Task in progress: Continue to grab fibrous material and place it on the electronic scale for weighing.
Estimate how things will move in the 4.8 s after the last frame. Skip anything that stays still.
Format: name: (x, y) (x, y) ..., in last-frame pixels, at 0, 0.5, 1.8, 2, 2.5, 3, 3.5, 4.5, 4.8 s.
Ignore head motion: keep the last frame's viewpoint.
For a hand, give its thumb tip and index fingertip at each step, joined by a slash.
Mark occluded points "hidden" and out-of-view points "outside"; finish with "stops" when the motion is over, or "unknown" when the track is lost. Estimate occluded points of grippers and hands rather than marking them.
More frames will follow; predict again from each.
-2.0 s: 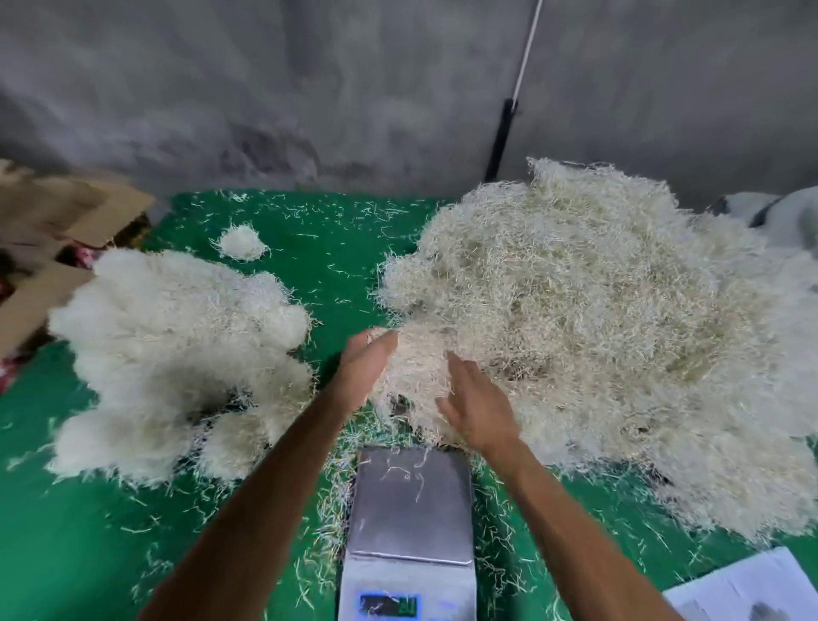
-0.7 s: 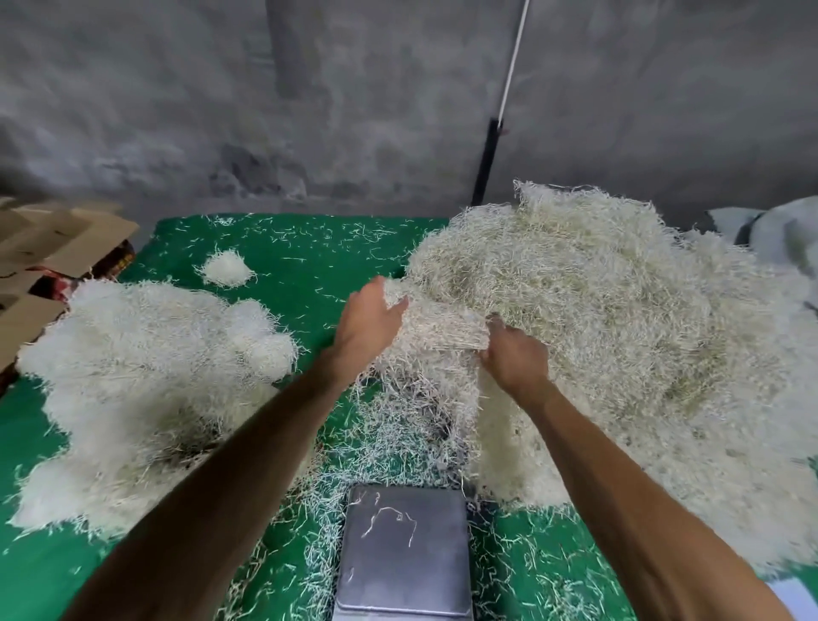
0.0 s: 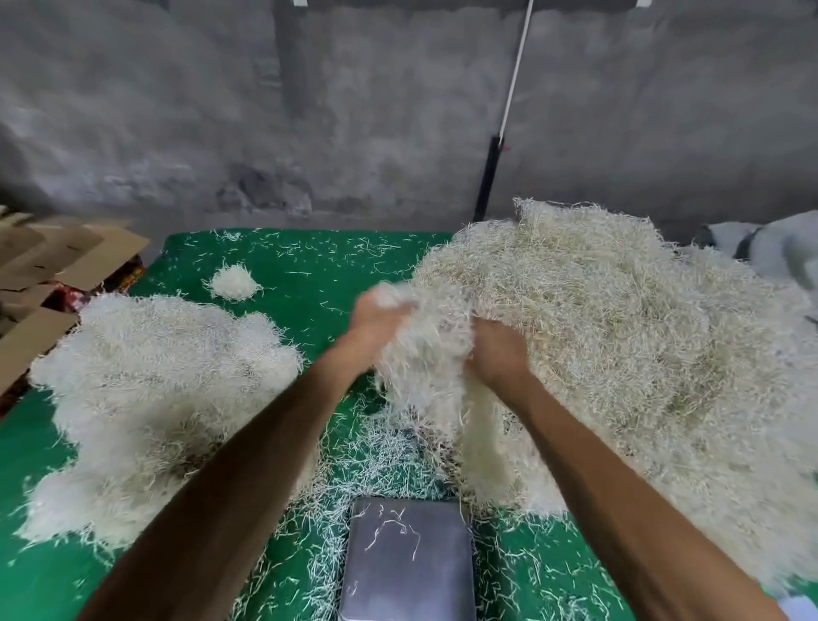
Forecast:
ball of pale shredded fibers: (427, 339) (364, 314) (366, 311) (318, 346) (400, 297) (384, 454) (398, 540) (402, 558) (402, 558)
left hand: (415, 308)/(390, 295) (333, 280)/(290, 281) (342, 326)/(330, 338) (306, 352)/(296, 362) (405, 330)/(390, 275) (407, 432)/(396, 433) (366, 488)/(378, 513) (345, 551)/(336, 535) (345, 537)/(340, 526)
right hand: (479, 352)/(477, 330) (563, 365)/(566, 354) (439, 298)/(433, 303) (504, 267)/(505, 252) (371, 295)/(384, 323) (395, 414)/(415, 418) (420, 518)/(431, 514) (488, 545)/(485, 544) (497, 529)/(491, 526)

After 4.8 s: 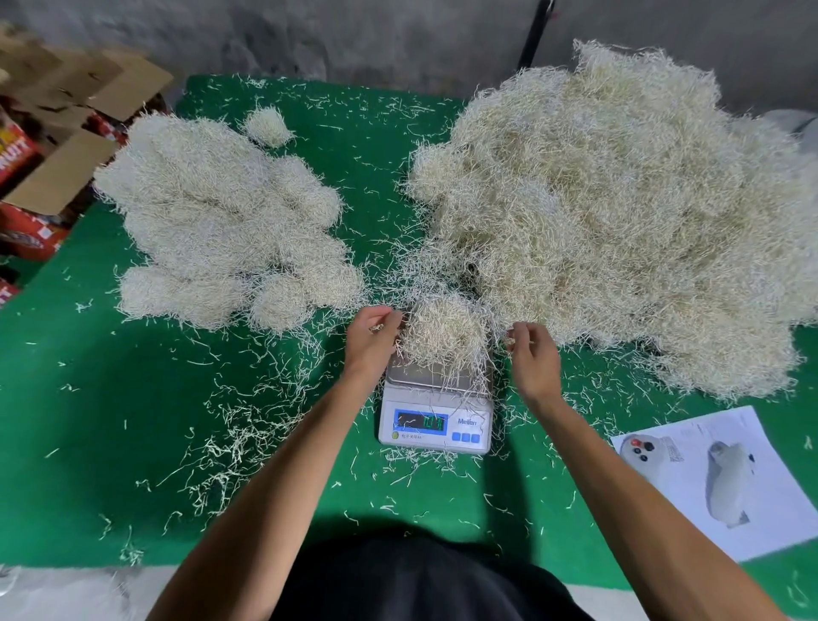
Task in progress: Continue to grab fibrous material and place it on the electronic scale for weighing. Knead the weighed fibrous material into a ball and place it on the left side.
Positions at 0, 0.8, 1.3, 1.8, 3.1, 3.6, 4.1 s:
ball of pale shredded fibers: (444, 334) (393, 264) (369, 263) (314, 302) (322, 272) stops
clump of pale shredded fibers: hidden hidden hidden hidden (481, 255) (427, 156) (411, 152)
left hand: (400, 313)/(394, 310) (381, 257)/(420, 266) (358, 255)/(400, 281) (261, 300)/(305, 305) (472, 244)/(467, 257) (403, 109)/(378, 140) (401, 192)/(381, 166)
right hand: (521, 323)/(513, 328) (379, 262)/(379, 269) (332, 251)/(343, 223) (310, 320)/(295, 288) (496, 275)/(497, 267) (487, 181)/(481, 188) (429, 122)/(439, 139)

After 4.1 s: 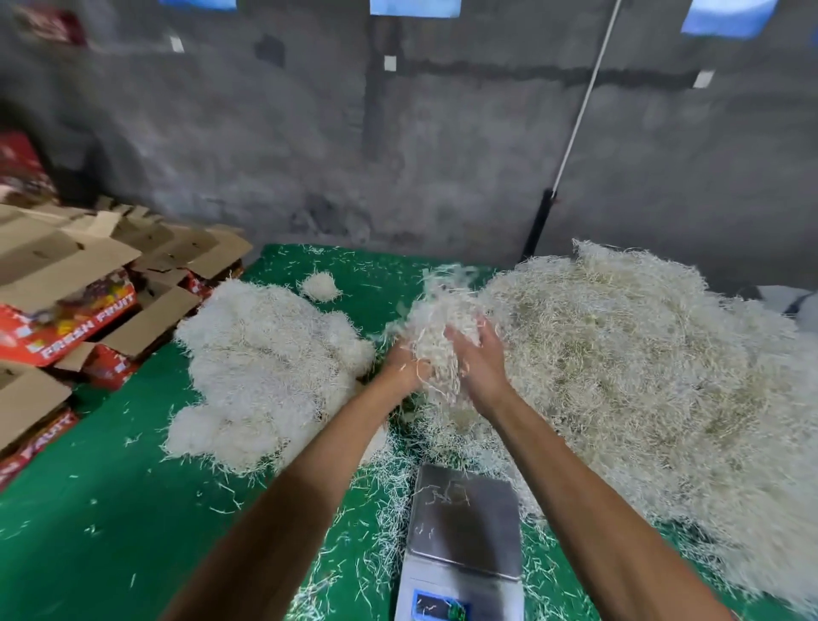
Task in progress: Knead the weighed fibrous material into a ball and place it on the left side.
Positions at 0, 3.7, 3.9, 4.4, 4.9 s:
clump of pale shredded fibers: (441, 333) (441, 432) (448, 466) (451, 503) (463, 503)
left hand: (431, 365)/(415, 340) (407, 477)/(397, 463) (434, 474)/(421, 461) (412, 492)/(412, 490) (405, 502)/(400, 490)
right hand: (457, 316)/(465, 322) (488, 419)/(472, 412) (430, 445)/(466, 411) (491, 491)/(509, 495) (541, 516)/(537, 517)

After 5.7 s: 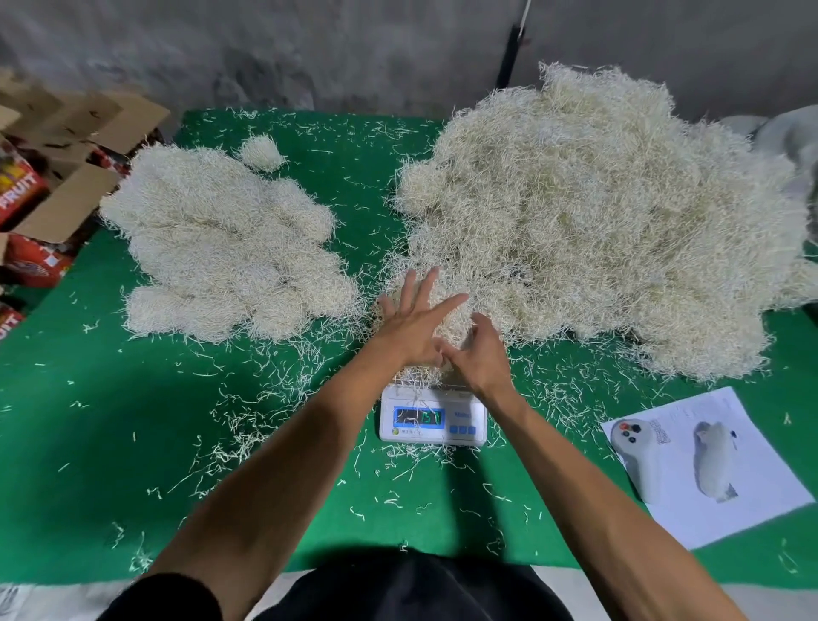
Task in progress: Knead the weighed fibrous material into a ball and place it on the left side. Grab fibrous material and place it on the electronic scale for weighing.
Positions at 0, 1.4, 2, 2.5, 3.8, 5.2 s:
clump of pale shredded fibers: (432, 328) (431, 268) (389, 255) (404, 238) (377, 282) (408, 248)
left hand: (437, 364)/(462, 291) (413, 288)/(418, 252) (384, 250)/(381, 241) (377, 245)/(386, 210) (354, 295)/(348, 290) (409, 221)/(424, 230)
right hand: (435, 340)/(475, 317) (430, 244)/(445, 273) (387, 255)/(404, 262) (414, 257)/(427, 263) (568, 112)/(574, 134) (410, 220)/(416, 221)

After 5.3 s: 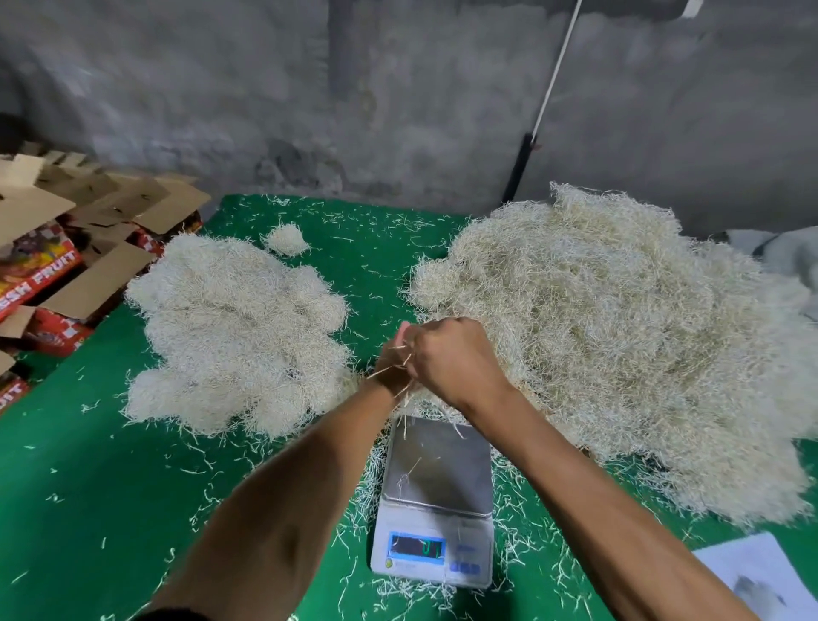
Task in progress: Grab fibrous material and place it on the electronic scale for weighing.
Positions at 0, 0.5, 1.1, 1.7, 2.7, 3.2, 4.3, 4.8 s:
clump of pale shredded fibers: (413, 370) (392, 384) (380, 389) (410, 408) (436, 450) (436, 450) (435, 410) (323, 376)

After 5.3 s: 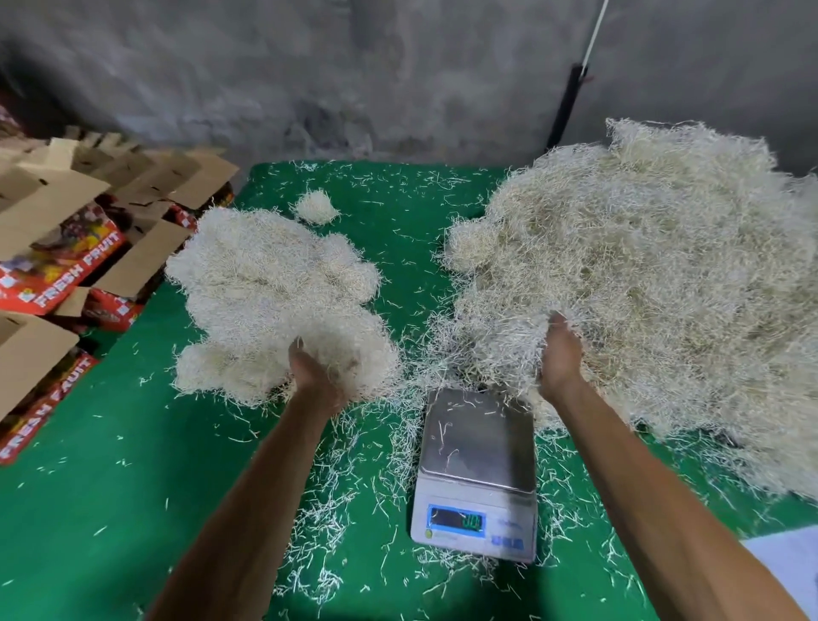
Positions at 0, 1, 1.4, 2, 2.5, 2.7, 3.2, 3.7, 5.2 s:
clump of pale shredded fibers: (343, 356) (301, 364) (353, 391) (423, 366) (427, 380) (387, 402) (416, 387) (372, 403) (350, 421)
loose tuft of pale shredded fibers: (521, 348) (496, 395) (486, 429) (482, 466) stops
left hand: (300, 339)/(316, 348) (308, 362)/(283, 362) (339, 372)/(345, 377) (437, 355)/(411, 348) (420, 397)/(402, 389) (372, 415)/(377, 414) (417, 385)/(393, 382) (362, 434)/(352, 406) (362, 427)/(346, 416)
right hand: (558, 316)/(549, 328) (515, 341)/(514, 346) (511, 345)/(502, 372) (445, 362)/(448, 357) (502, 342)/(495, 339) (547, 321)/(566, 319) (435, 385)/(442, 368) (535, 310)/(545, 317) (569, 336)/(561, 381)

